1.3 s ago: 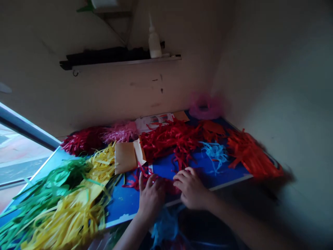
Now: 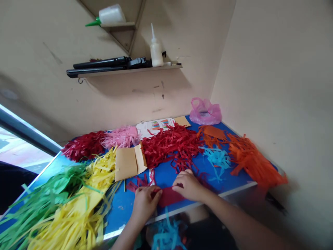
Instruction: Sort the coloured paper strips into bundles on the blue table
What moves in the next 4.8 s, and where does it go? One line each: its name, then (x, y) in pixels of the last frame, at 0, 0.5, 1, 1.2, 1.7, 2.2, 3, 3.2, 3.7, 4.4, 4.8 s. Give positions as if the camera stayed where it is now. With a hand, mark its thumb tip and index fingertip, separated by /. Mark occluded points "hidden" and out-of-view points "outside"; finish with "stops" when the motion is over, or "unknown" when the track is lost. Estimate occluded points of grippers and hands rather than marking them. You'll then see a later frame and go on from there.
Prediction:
red fringed paper bundle: (169, 195) (172, 187) (171, 186) (171, 186) (175, 188) (174, 187) (174, 186) (173, 187) (173, 185) stops
left hand: (160, 188)/(161, 191) (168, 196)/(172, 189) (164, 191)/(171, 185) (164, 190)/(171, 185) (168, 192)/(172, 193) (167, 185)/(165, 192) (166, 188)/(169, 190) (164, 189)/(165, 191) (164, 186)/(168, 188) (164, 187)/(166, 190) (163, 185)/(164, 187)
right hand: (173, 186)/(173, 189) (173, 181)/(173, 184) (173, 183)/(172, 180) (174, 193)/(175, 190) (183, 188)/(183, 192) (181, 182)/(186, 186) (179, 184)/(182, 186) (183, 181)/(186, 183) (182, 179)/(183, 178) (177, 182)/(179, 183) (177, 179)/(177, 179)

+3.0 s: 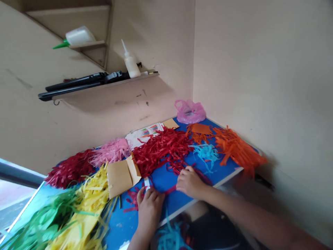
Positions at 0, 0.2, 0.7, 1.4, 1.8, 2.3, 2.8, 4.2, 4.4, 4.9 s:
red fringed paper bundle: (170, 190) (169, 191) (169, 189) (167, 188) (167, 189) (165, 186) (170, 215) (177, 244) (178, 248) outside
left hand: (162, 194)/(166, 195) (161, 195)/(162, 198) (161, 192)/(164, 193) (160, 194)/(163, 195) (159, 191)/(160, 194) (161, 188)/(164, 189) (164, 219)/(167, 214) unknown
right hand: (175, 187)/(178, 189) (178, 183)/(181, 185) (177, 181)/(178, 180) (172, 185)/(175, 186) (172, 183)/(173, 182) (168, 185)/(171, 185) (168, 222)/(170, 217) (185, 182)/(183, 182) (173, 223)/(174, 215) (172, 224)/(177, 220)

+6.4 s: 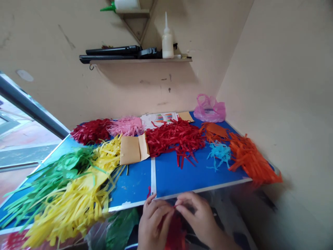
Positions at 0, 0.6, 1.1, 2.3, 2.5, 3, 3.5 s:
red fringed paper bundle: (176, 229) (179, 226) (137, 221) (165, 246) (170, 242) (164, 241) (164, 243)
thin white tie: hidden hidden hidden (215, 215) (201, 212) (172, 207) (170, 215)
left hand: (170, 210)/(173, 211) (171, 220)/(171, 219) (175, 229)/(173, 232) (165, 216)/(165, 221) (164, 216)/(163, 208) (160, 213)/(157, 213) (162, 214)/(159, 212)
right hand: (179, 205)/(177, 202) (186, 212)/(184, 211) (201, 230)/(198, 235) (255, 187)/(257, 190) (178, 205)/(175, 211) (175, 204)/(173, 213) (173, 212)/(171, 223)

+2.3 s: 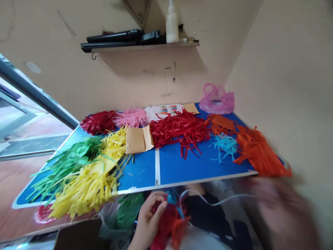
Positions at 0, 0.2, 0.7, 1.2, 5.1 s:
thin white tie: (216, 202) (202, 199) (174, 193) (172, 200) hidden
left hand: (167, 201)/(167, 204) (166, 201)/(166, 193) (163, 198)/(160, 198) (164, 198)/(162, 196) (147, 117)/(144, 116)
right hand: (260, 178)/(262, 182) (180, 191)/(176, 197) (177, 191)/(175, 198) (175, 198)/(172, 207) unknown

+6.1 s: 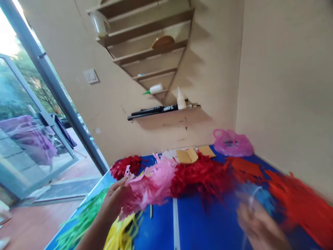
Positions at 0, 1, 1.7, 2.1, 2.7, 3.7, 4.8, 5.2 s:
pink paper strip bundle: (150, 185) outside outside outside outside outside outside outside
thin white tie: (252, 201) outside hidden hidden (197, 241) hidden hidden hidden
left hand: (131, 183)/(135, 179) outside outside/(180, 248) outside/(180, 243) (172, 249)/(174, 235) outside outside outside/(177, 246)
right hand: (238, 204)/(233, 189) outside (193, 242)/(187, 243) (191, 249)/outside (189, 243)/(187, 227) outside (193, 248)/outside (188, 249)/outside

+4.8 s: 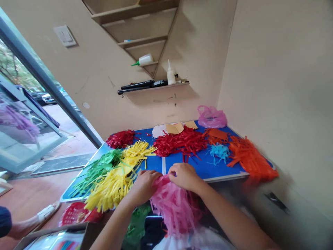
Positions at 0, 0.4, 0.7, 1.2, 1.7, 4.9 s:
pink paper strip bundle: (174, 205) (174, 205) (171, 205) (171, 206) (163, 190) (148, 170)
left hand: (155, 185)/(164, 179) (159, 180)/(162, 176) (156, 185)/(158, 189) (158, 187)/(161, 186) (166, 202)/(167, 186) (144, 162)/(146, 161)
right hand: (172, 174)/(169, 177) (168, 174)/(168, 178) (169, 173)/(165, 165) (169, 196)/(164, 193) (168, 190)/(164, 176) (151, 167)/(151, 166)

